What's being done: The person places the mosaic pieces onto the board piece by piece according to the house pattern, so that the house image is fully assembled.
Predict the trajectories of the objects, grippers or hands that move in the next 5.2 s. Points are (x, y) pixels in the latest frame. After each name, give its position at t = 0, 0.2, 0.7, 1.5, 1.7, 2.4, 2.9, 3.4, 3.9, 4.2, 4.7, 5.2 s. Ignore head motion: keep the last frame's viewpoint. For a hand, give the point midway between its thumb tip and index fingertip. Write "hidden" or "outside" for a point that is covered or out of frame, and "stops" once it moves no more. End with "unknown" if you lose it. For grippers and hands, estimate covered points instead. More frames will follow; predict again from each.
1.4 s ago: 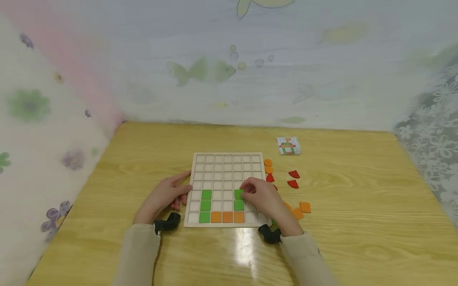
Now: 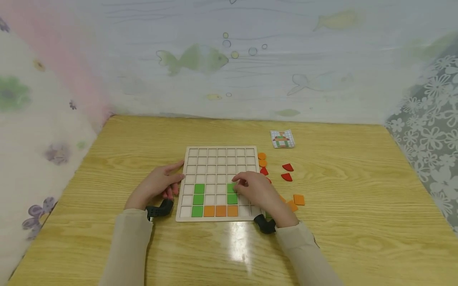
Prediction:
orange square tile: (281, 201) (281, 201) (281, 201) (281, 201) (281, 201) (279, 199) (279, 198) (279, 197) (277, 193) (270, 187) (244, 185) (222, 180)
right hand: (231, 186) (229, 188) (243, 189) (269, 189) (272, 189) (274, 198) (274, 198) (274, 198) (271, 194) (263, 189) (238, 184) (221, 179)

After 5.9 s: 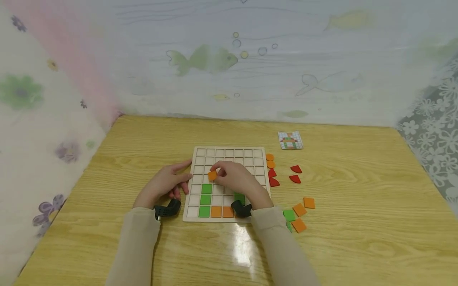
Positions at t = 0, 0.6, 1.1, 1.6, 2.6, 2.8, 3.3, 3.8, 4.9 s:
right hand: (211, 175) (207, 177) (206, 177) (207, 178) (234, 187) (245, 192) (279, 184) (302, 188) (304, 194)

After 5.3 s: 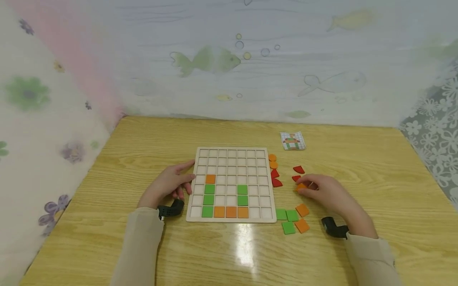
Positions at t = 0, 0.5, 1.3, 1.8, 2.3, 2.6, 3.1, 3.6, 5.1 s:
orange square tile: (301, 188) (276, 182) (245, 179) (234, 177) (225, 177) (223, 179) stops
right hand: (295, 188) (270, 184) (243, 178) (231, 176) (223, 177) (222, 178) (221, 179) (220, 177) (268, 194)

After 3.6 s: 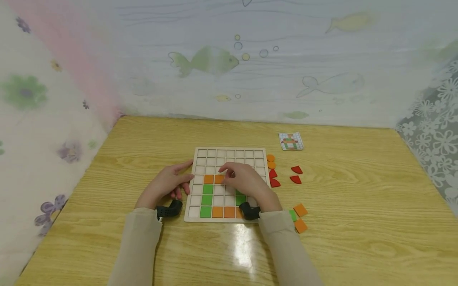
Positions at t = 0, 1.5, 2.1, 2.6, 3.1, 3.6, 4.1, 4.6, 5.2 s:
orange square tile: (301, 211) (301, 211) (301, 211) (298, 207) (295, 195) (291, 195) (284, 189) (263, 179) (240, 175)
right hand: (219, 177) (266, 194) (291, 199) (291, 203) (290, 194) (286, 197) (275, 193) (257, 181) (236, 176)

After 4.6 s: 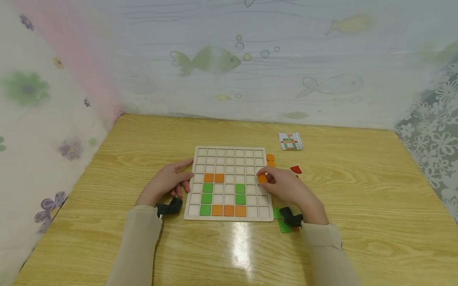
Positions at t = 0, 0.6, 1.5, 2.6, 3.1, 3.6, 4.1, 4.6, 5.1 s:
orange square tile: (263, 179) (241, 174) (231, 177) stops
right hand: (257, 181) (236, 175) (228, 178) (235, 181) (249, 187) (263, 193) (274, 199) (286, 207) (293, 223)

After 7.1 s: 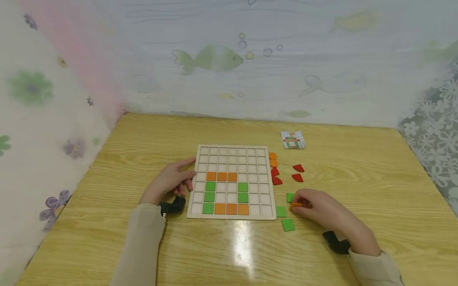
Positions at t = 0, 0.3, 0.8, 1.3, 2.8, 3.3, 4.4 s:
orange square tile: (296, 205) (284, 197) (267, 186) (259, 188) (248, 189) stops
left hand: (195, 165) (195, 165) (195, 165) (196, 180) stops
right hand: (290, 208) (280, 198) (262, 186) (255, 189) (245, 191) (245, 190) (286, 170)

